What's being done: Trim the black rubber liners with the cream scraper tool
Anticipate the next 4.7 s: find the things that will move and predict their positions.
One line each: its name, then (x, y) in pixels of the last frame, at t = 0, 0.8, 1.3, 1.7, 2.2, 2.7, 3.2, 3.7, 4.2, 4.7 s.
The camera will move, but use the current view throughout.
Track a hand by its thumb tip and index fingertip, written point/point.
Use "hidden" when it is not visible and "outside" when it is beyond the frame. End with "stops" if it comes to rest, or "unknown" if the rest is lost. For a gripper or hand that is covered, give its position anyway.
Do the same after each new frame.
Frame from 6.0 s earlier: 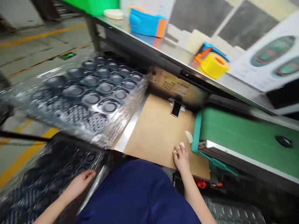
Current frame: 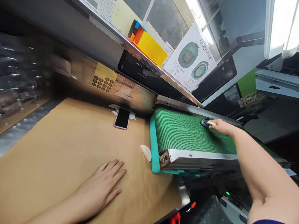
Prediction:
black oval rubber liner: (206, 123) (101, 206) outside outside outside outside outside outside outside outside
cream half-moon scraper: (212, 123) (144, 220) (137, 214) (136, 218) (136, 218) (136, 218) (135, 219) stops
left hand: (119, 185)/(126, 172) (99, 192)/(114, 187) (80, 217)/(104, 194) outside/(98, 206) outside/(96, 200) outside/(101, 203) outside/(110, 199) outside/(110, 199) outside/(109, 199) outside/(118, 211)
right hand: (206, 123)/(208, 122) (134, 220)/(134, 195) (128, 218)/(133, 207) (126, 222)/(130, 209) (127, 221)/(130, 209) (126, 221)/(130, 209) (126, 223)/(130, 211) stops

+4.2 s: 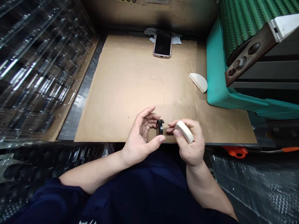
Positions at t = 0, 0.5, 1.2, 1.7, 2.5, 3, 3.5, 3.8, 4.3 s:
black oval rubber liner: (160, 128) (160, 139) (163, 140) (161, 140) (142, 127) (141, 124) (143, 122) (144, 124) (144, 130)
cream half-moon scraper: (185, 131) (185, 132) (185, 132) (185, 133) (184, 131) (190, 128) (187, 127) (185, 127) (182, 131)
left hand: (164, 138)/(155, 108) (167, 151)/(163, 115) (173, 155)/(160, 120) (167, 152)/(159, 117) (133, 116)/(150, 110) (133, 113)/(150, 110) (136, 112)/(152, 110) (137, 114)/(152, 110) (137, 118)/(157, 114)
right hand: (175, 131)/(177, 124) (175, 132)/(179, 124) (175, 132)/(180, 124) (175, 133)/(180, 125) (175, 131)/(179, 124) (183, 126)/(185, 121) (180, 126)/(183, 119) (179, 127)/(181, 120) (175, 132)/(182, 127)

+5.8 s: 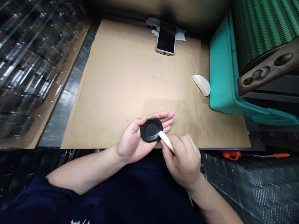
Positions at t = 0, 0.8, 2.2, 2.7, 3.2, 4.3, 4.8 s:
cream half-moon scraper: (166, 141) (168, 138) (162, 143) (148, 149) (147, 141) (148, 141) (148, 138)
left hand: (147, 117)/(167, 114) (152, 119)/(171, 117) (146, 118)/(167, 115) (144, 120)/(159, 125) (136, 112)/(163, 127) (133, 111)/(163, 127) (134, 110)/(168, 124)
right hand: (163, 143)/(163, 140) (168, 134)/(167, 130) (163, 145)/(160, 143) (152, 147)/(151, 143) (150, 144)/(149, 141) (151, 142)/(150, 140) (151, 141)/(150, 137)

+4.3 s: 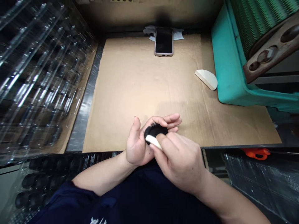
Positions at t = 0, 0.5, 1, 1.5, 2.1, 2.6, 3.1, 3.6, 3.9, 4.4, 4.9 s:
black oval rubber liner: (156, 133) (157, 131) (159, 132) (157, 136) (156, 136) (156, 137) (158, 138) (155, 135) (153, 134) stops
cream half-moon scraper: (154, 142) (153, 139) (156, 139) (158, 147) (152, 154) (174, 151) (161, 149) (170, 142) (168, 143) (159, 147) (154, 146)
left hand: (137, 114)/(165, 126) (138, 113)/(171, 123) (138, 113)/(173, 125) (136, 113)/(170, 127) (137, 113)/(172, 125) (132, 114)/(175, 117) (147, 117)/(176, 129) (150, 119)/(167, 125) (147, 120)/(161, 126) (131, 120)/(155, 129) (134, 117)/(159, 127)
right hand: (156, 142)/(156, 141) (156, 141)/(155, 138) (157, 145)/(157, 142) (161, 148)/(160, 146) (157, 157)/(155, 156) (176, 154)/(173, 147) (169, 146)/(164, 141) (167, 148)/(165, 144) (165, 145)/(163, 144) (157, 148)/(158, 146) (156, 146)/(156, 141)

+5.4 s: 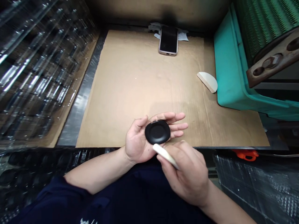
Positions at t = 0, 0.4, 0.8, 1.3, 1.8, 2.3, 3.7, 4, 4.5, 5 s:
black oval rubber liner: (157, 132) (161, 135) (162, 135) (162, 135) (162, 134) (160, 133) (164, 135) (160, 132) (159, 131) (161, 135)
cream half-moon scraper: (165, 155) (162, 152) (155, 147) (181, 152) (168, 135) (163, 130) (181, 135) (170, 144) (168, 154) (188, 144)
left hand: (148, 114)/(173, 117) (147, 112)/(179, 121) (147, 112)/(176, 130) (149, 112)/(181, 119) (159, 117)/(180, 116) (160, 120)/(179, 117) (161, 117)/(180, 117) (157, 117)/(176, 117) (152, 112)/(175, 116) (156, 121)/(179, 116)
right hand: (162, 155)/(157, 149) (165, 152)/(161, 147) (161, 145)/(157, 144) (177, 150)/(173, 145) (173, 136)/(171, 132) (170, 134)/(167, 132) (182, 135)/(179, 129) (171, 142)/(168, 141) (168, 154)/(163, 147) (183, 144)/(181, 137)

